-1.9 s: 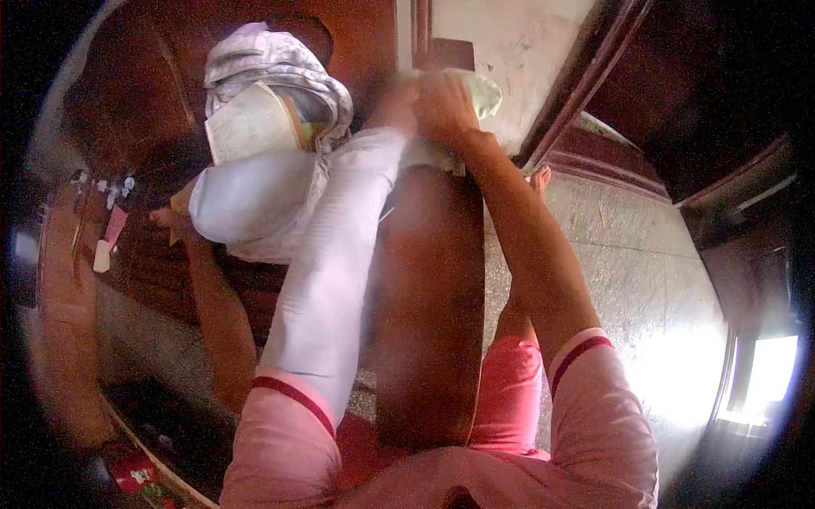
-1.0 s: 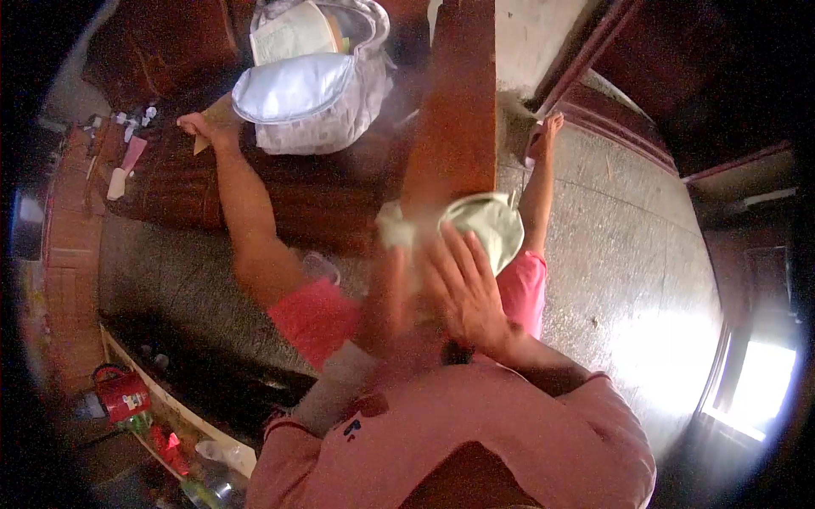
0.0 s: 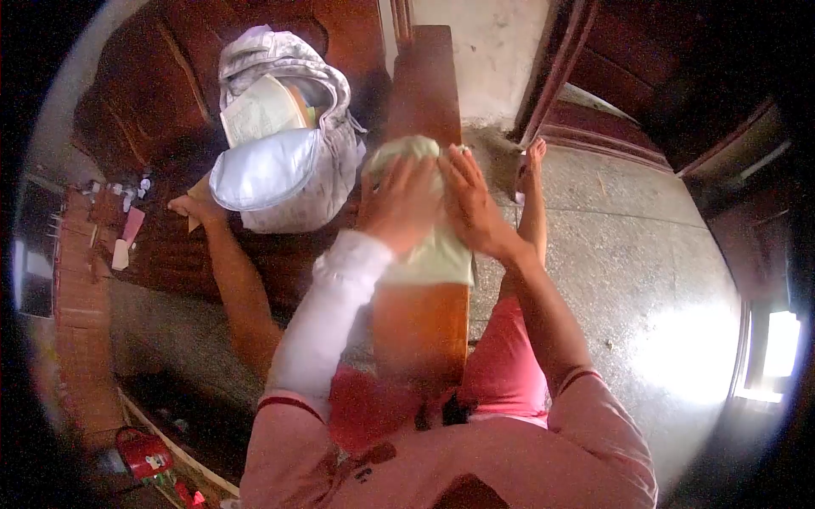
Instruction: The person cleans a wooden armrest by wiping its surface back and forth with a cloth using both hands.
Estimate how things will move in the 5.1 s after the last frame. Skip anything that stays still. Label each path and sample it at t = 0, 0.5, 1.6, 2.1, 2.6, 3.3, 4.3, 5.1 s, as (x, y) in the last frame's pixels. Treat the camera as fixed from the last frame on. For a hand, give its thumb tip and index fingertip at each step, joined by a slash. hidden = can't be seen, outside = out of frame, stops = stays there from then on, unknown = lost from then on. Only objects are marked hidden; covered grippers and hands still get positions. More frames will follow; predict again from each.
pale green cloth: (420, 211) (427, 103) (423, 262) (423, 352) (421, 322) (422, 198) (421, 148) (421, 330)
left hand: (434, 199)/(428, 159) (411, 102)/(416, 75) (386, 263)/(384, 219) (412, 385)/(402, 365) (430, 358)/(415, 312) (441, 196)/(443, 154) (428, 142)/(434, 108) (415, 358)/(398, 327)
right hand: (448, 197)/(440, 158) (428, 90)/(426, 71) (419, 265)/(409, 225) (430, 411)/(418, 375) (445, 353)/(437, 319) (460, 190)/(458, 157) (440, 145)/(435, 135) (413, 380)/(396, 340)

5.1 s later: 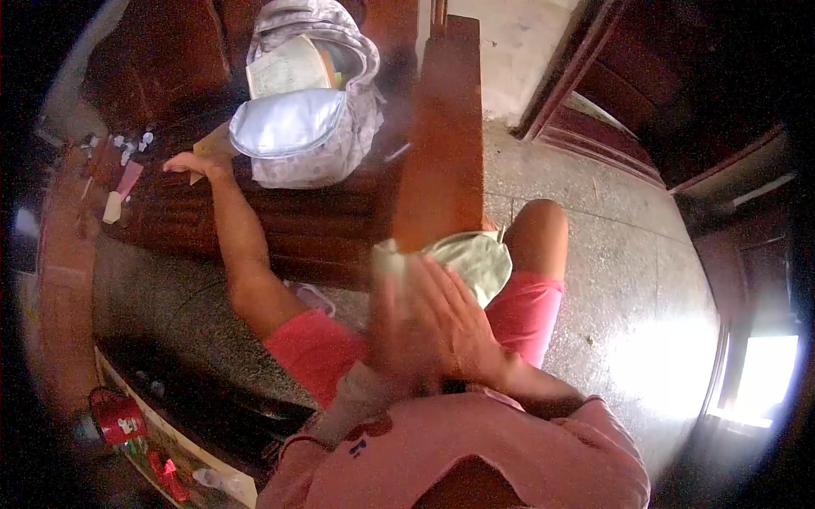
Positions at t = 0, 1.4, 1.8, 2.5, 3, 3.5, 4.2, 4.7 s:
pale green cloth: (438, 274) (450, 65) (445, 129) (428, 295) (443, 225) (445, 112) (447, 85) (435, 258)
left hand: (427, 305)/(413, 272) (426, 57)/(429, 44) (424, 121)/(426, 100) (438, 345)/(424, 307) (454, 231)/(456, 177) (453, 105)/(455, 76) (448, 75)/(451, 54) (428, 280)/(439, 231)
right hand: (427, 322)/(416, 278) (438, 54)/(437, 42) (437, 132)/(434, 108) (447, 341)/(438, 312) (475, 227)/(471, 191) (465, 104)/(466, 77) (451, 84)/(452, 67) (465, 273)/(469, 230)

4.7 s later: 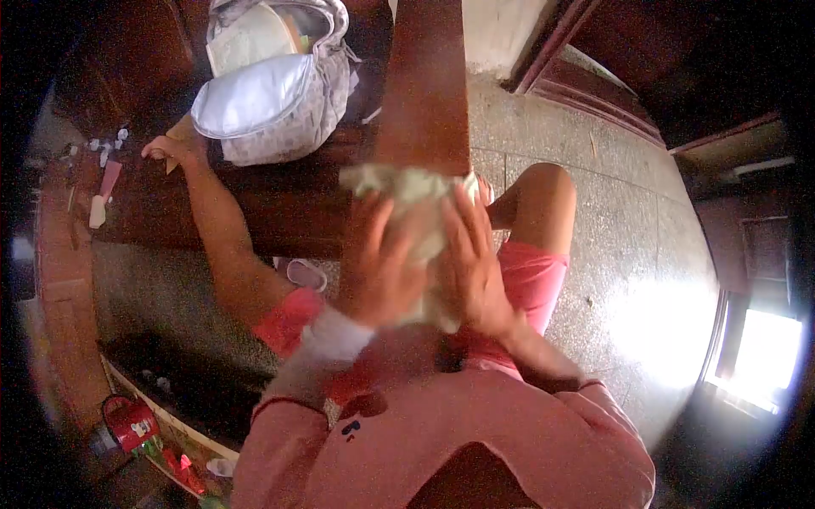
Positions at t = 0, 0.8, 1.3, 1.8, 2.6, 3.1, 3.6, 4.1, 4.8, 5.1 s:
pale green cloth: (415, 237) (423, 181) (429, 55) (429, 22) (422, 289) (415, 234) (421, 73) (429, 17) (422, 239) (423, 282)
left hand: (410, 261)/(417, 207) (383, 179)/(374, 122) (405, 39)/(403, 16) (402, 10)/outside (405, 335)/(381, 296) (405, 267)/(400, 210) (410, 65)/(422, 30) (419, 9)/outside (401, 278)/(387, 237) (404, 319)/(389, 289)
right hand: (451, 251)/(453, 203) (413, 175)/(401, 137) (410, 45)/(406, 22) (410, 16)/outside (416, 337)/(395, 304) (434, 264)/(426, 216) (431, 66)/(429, 36) (430, 7)/outside (424, 279)/(409, 238) (410, 348)/(390, 308)

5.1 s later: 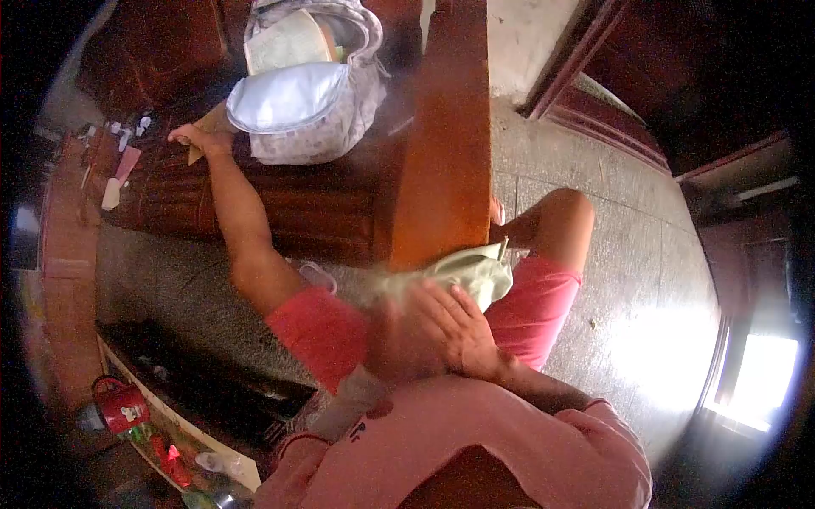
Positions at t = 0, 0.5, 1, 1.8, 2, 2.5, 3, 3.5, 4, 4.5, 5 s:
pale green cloth: (441, 282) (442, 213) (452, 81) (448, 105) (439, 205) (435, 284) (449, 181) (455, 62) (453, 53) (443, 218) (441, 252)
left hand: (420, 319)/(406, 290) (412, 211)/(398, 172) (447, 59)/(441, 46) (423, 96)/(422, 64) (398, 199)/(394, 161) (425, 321)/(406, 288) (436, 175)/(451, 130) (453, 50)/(453, 29) (459, 46)/(455, 25) (451, 228)/(466, 179) (429, 295)/(410, 250)
right hand: (426, 344)/(411, 302) (429, 207)/(419, 168) (436, 75)/(431, 54) (429, 98)/(428, 73) (421, 191)/(417, 155) (439, 337)/(417, 306) (465, 183)/(462, 145) (462, 56)/(463, 40) (457, 52)/(464, 34) (479, 236)/(490, 192) (448, 299)/(436, 253)

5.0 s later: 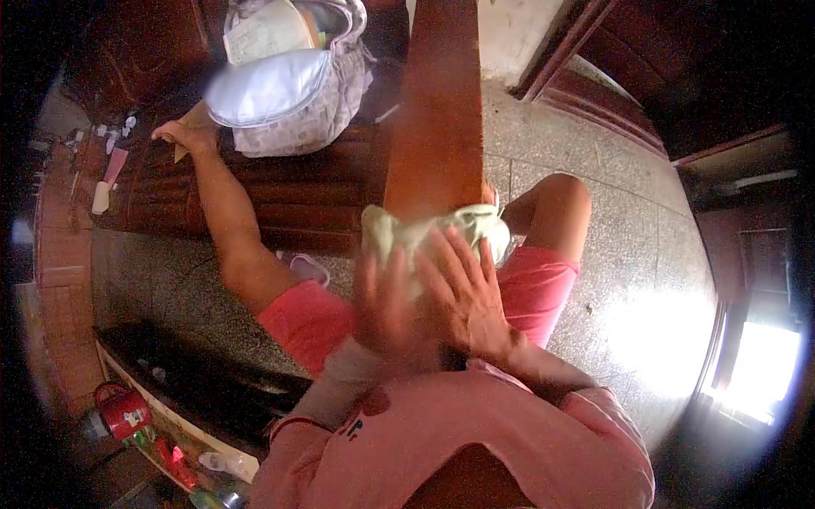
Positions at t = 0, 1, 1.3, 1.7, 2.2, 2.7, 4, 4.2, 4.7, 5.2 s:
pale green cloth: (430, 247) (443, 50) (444, 26) (439, 64) (424, 262) (435, 253) (444, 22) (440, 52) (427, 247) (419, 257)
left hand: (419, 293)/(397, 246) (438, 36)/(433, 11) (434, 13)/outside (421, 53)/(424, 29) (391, 273)/(376, 229) (409, 287)/(402, 261) (422, 8)/outside (409, 37)/(417, 31) (392, 276)/(380, 245) (409, 289)/(392, 248)
right hand: (438, 296)/(425, 249) (446, 44)/(448, 21) (446, 16)/outside (444, 64)/(442, 33) (422, 280)/(407, 231) (415, 311)/(402, 261) (431, 19)/(430, 7) (430, 47)/(427, 31) (413, 295)/(391, 251) (435, 293)/(420, 254)

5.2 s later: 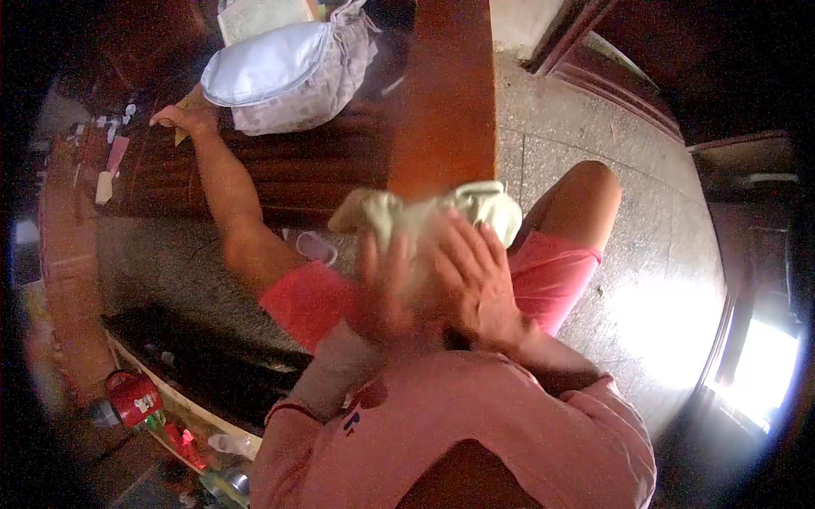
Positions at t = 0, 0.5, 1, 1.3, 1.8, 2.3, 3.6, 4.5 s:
pale green cloth: (427, 239) (442, 76) outside outside (442, 188) (434, 240) outside (440, 266)
left hand: (415, 273)/(397, 229) (429, 72)/(438, 30) outside outside (447, 184)/(462, 127) (428, 276)/(398, 233) outside (426, 293)/(415, 268)
right hand: (443, 279)/(427, 237) (466, 65)/(460, 33) outside outside (475, 199)/(493, 142) (446, 287)/(431, 241) outside (429, 317)/(405, 287)

